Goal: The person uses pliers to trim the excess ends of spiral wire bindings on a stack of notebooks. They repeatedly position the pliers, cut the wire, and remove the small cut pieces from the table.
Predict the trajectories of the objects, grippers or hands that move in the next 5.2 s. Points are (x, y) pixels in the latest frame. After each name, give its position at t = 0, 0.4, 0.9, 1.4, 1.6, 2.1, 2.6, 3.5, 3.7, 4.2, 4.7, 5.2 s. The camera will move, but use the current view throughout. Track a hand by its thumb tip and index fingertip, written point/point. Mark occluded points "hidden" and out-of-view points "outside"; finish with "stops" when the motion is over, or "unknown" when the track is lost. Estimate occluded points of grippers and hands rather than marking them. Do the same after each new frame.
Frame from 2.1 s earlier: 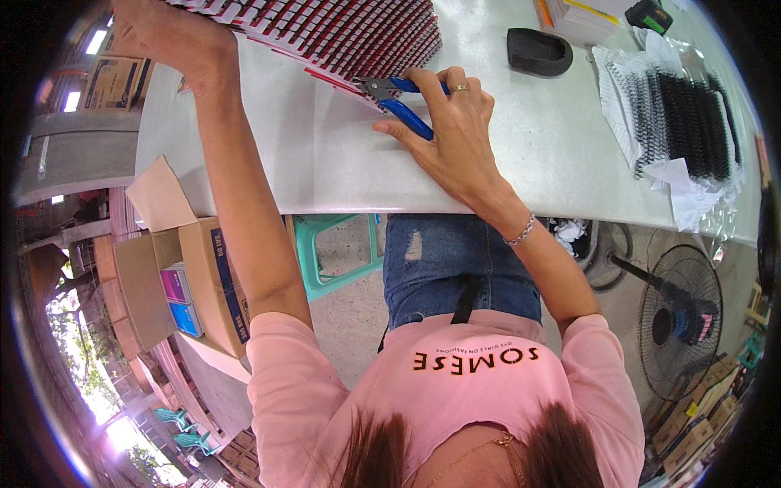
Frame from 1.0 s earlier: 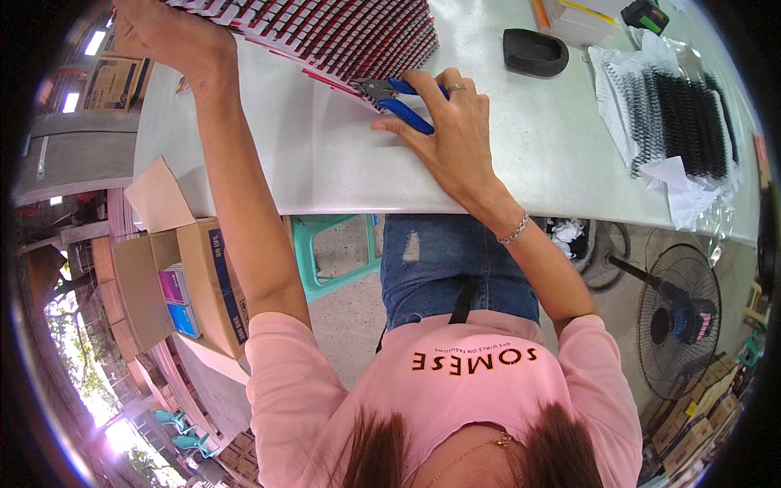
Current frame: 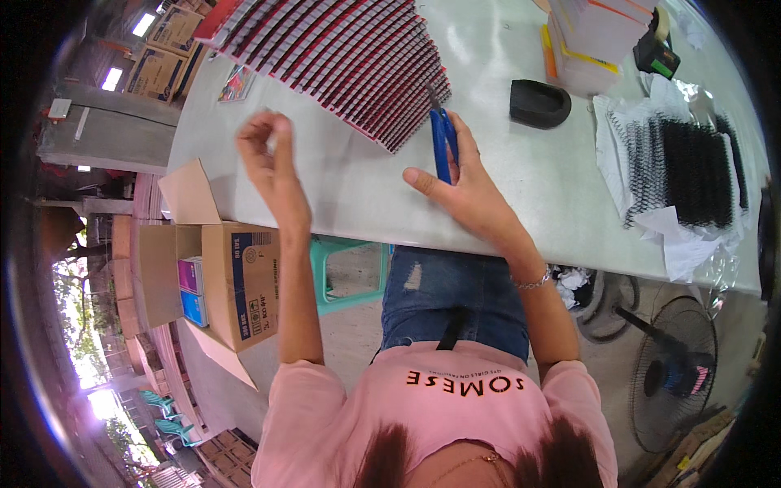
blue-handled cutting pliers: (442, 137) (405, 165) (401, 174) (474, 150) (474, 150) (474, 150) (474, 150) (471, 156) (434, 159) (398, 160) (398, 159) (413, 155)
stack of red spiral notebooks: (348, 59) (348, 59) (348, 59) (348, 59) (348, 59) (330, 62) (332, 60) (338, 62) stops
left hand: (279, 121)/(266, 111) (358, 136)/(340, 128) (353, 138)/(333, 134) (357, 143)/(338, 139) (354, 142)/(338, 138) (348, 143)/(335, 139) (348, 146)/(332, 139) (357, 141)/(341, 135) (348, 139)/(341, 134) (335, 138)/(343, 133) (339, 146)/(349, 140) (340, 145)/(352, 141)
right hand: (403, 173)/(445, 117) (398, 203)/(418, 141) (405, 211)/(411, 153) (461, 158)/(476, 102) (436, 87)/(439, 39) (424, 63)/(429, 47) (415, 75)/(424, 50) (464, 189)/(478, 137) (436, 197)/(446, 140) (402, 198)/(403, 143) (402, 191)/(404, 145) (423, 190)/(425, 138)

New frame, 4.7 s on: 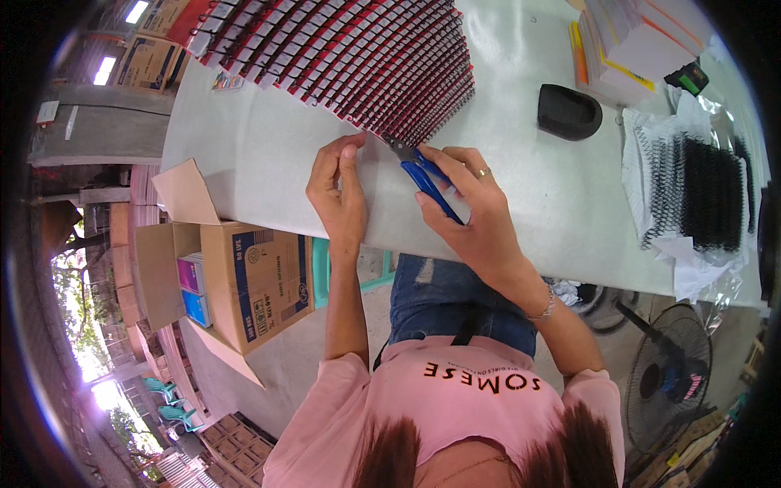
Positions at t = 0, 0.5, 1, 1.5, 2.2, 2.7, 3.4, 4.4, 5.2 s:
blue-handled cutting pliers: (422, 172) (439, 169) (433, 170) (433, 174) (438, 173) (435, 168) (437, 178) stops
left hand: (350, 146)/(360, 138) (350, 144)/(363, 138) (364, 145)/(374, 141) (374, 146)/(380, 142) (377, 147)/(382, 143) (378, 147)/(383, 143) (383, 147)/(387, 142) stops
right hand: (421, 200)/(424, 150) (443, 200)/(450, 145) (437, 196)/(435, 145) (431, 195)/(433, 150) (444, 195)/(445, 145) (439, 191)/(435, 159) (443, 192)/(441, 146) (440, 186)/(440, 151) (449, 185)/(448, 143)

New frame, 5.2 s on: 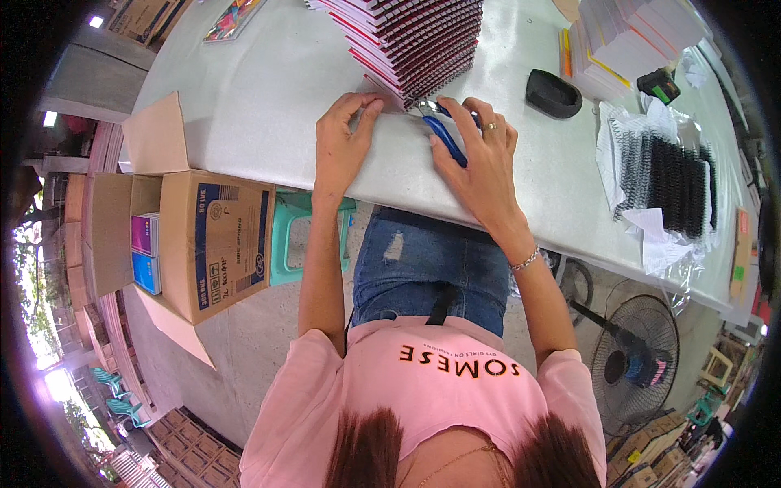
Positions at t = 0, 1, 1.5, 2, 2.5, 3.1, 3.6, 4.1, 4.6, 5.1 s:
blue-handled cutting pliers: (442, 126) (438, 123) (432, 130) (430, 118) (429, 131) (430, 133) (428, 130) (422, 135) (419, 131) (490, 104)
right hand: (437, 144)/(443, 103) (442, 121)/(445, 109) (438, 137)/(442, 98) (441, 122)/(444, 113) (437, 137)/(442, 102) (438, 136)/(449, 108) (431, 133)/(440, 111) (434, 141)/(445, 113) (429, 133)/(443, 119) (491, 103)/(507, 85)

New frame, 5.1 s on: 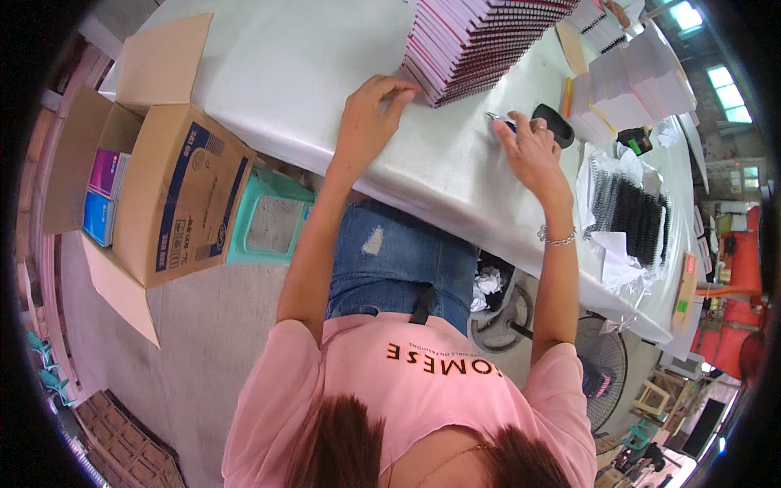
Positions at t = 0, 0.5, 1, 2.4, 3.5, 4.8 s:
blue-handled cutting pliers: (505, 123) (527, 142) (527, 142) (527, 142) (592, 133) (620, 43)
stack of red spiral notebooks: (473, 44) (486, 15) (460, 9) (571, 27) stops
left hand: (413, 97)/(409, 85) (450, 116)/(408, 68) (429, 109)/(397, 67) (419, 56)/(426, 47) (452, 16)/(461, 23) outside
right hand: (501, 123)/(515, 112) (489, 46)/(483, 35) (470, 49)/(462, 43) (559, 168)/(565, 148) (578, 139)/(581, 124) (600, 50)/(627, 35)

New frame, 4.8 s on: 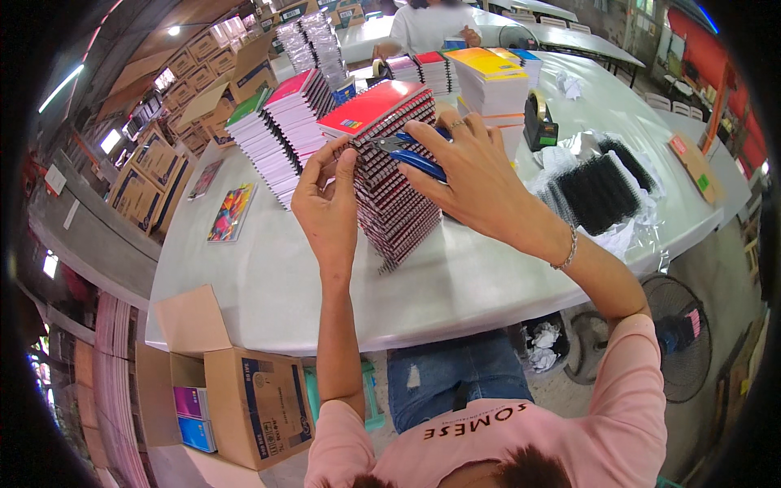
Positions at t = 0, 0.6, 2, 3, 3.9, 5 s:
blue-handled cutting pliers: (411, 150) (393, 152) (415, 151) (406, 164) (414, 168) (406, 178)
bunch of black wire clippings: hidden hidden (337, 174) (347, 183) (328, 183) (346, 194)
left hand: (353, 153)/(346, 139) (349, 152)/(347, 140) (345, 157)/(345, 158) (361, 163)/(354, 159) (336, 166)/(335, 159) (357, 177)/(352, 171)
right hand: (408, 170)/(415, 130) (395, 166)/(418, 150) (405, 169)/(424, 148) (402, 181)/(418, 153) (412, 186)/(421, 150) (405, 194)/(413, 161)

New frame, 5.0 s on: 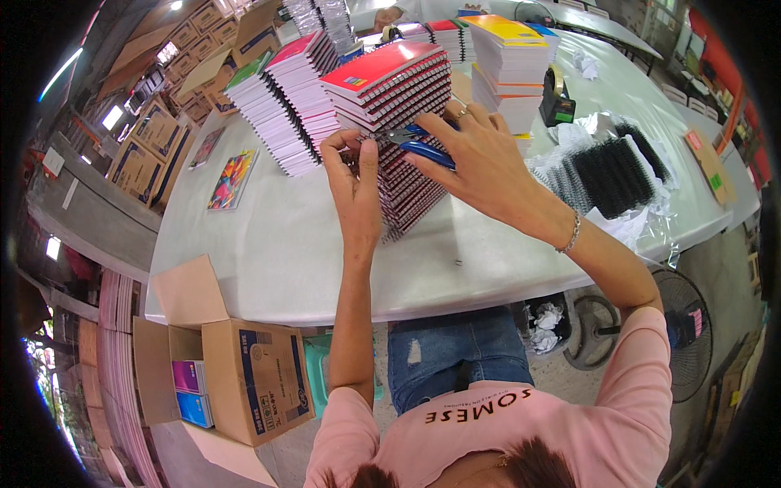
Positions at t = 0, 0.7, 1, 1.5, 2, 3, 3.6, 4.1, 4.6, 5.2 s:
blue-handled cutting pliers: (415, 142) (427, 148) (415, 150) (423, 158) (415, 161) (427, 171) (423, 176) (420, 180) (432, 182) (426, 190)
bunch of black wire clippings: (349, 157) (338, 161) (356, 166) (352, 169) (354, 169) (346, 176) (358, 184) (365, 190) stops
left hand: (362, 140)/(357, 133) (346, 142)/(350, 139) (369, 149)/(366, 146) (359, 153)/(358, 146) (365, 155)/(364, 154) (354, 163)/(350, 154) (369, 170)/(365, 164) (377, 178)/(370, 171) (370, 179)/(362, 170) (373, 181)/(369, 177)
right hand: (413, 159)/(424, 124) (422, 165)/(433, 130) (414, 166)/(426, 139) (418, 176)/(432, 141) (412, 177)/(429, 158) (421, 187)/(431, 156) (416, 189)/(427, 164) (416, 195)/(426, 164) (426, 199)/(437, 170) (420, 202)/(433, 180)

